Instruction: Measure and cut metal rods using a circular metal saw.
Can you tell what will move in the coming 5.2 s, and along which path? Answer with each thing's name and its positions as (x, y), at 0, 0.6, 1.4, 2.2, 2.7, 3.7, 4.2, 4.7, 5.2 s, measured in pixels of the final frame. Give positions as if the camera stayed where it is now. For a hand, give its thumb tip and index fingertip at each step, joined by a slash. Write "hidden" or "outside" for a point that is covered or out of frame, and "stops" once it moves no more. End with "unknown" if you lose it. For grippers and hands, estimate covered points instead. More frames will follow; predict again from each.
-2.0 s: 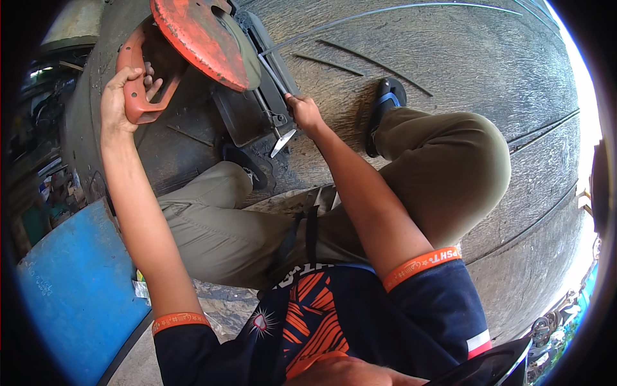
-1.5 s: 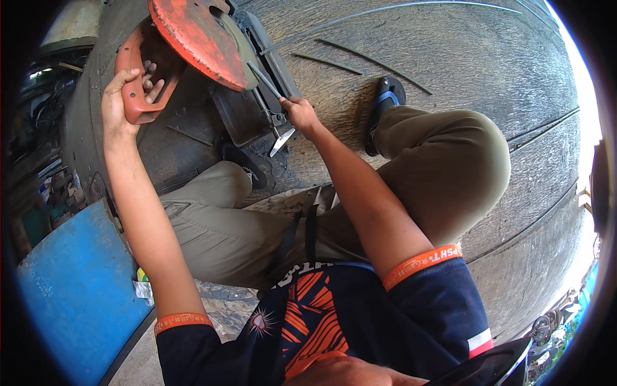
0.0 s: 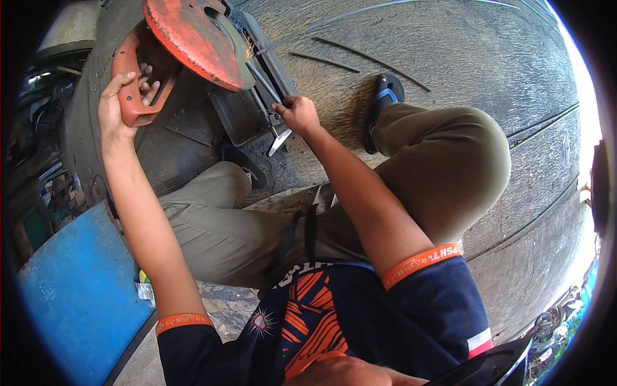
short metal rod: (274, 94) (275, 96) (290, 92) (279, 97) (277, 103) (275, 103) (276, 103) (278, 100) (285, 92)
right hand: (275, 107)/(285, 109) (272, 114)/(286, 110) (291, 86)/(284, 102) (280, 96)/(284, 110) (272, 99)/(276, 114) (270, 102)/(277, 110) (272, 108)/(280, 112) (273, 105)/(285, 109) (290, 91)/(286, 108)

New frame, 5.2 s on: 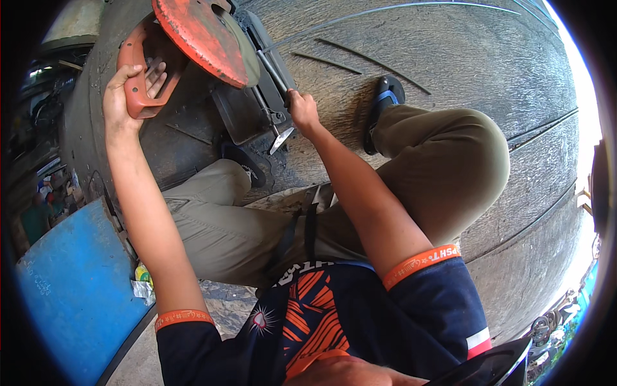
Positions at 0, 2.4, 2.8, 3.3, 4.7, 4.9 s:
right hand: (291, 91)/(288, 108) (278, 98)/(286, 107) (287, 95)/(282, 106) (287, 97)/(283, 109) (275, 101)/(279, 107) (275, 103)/(280, 107)

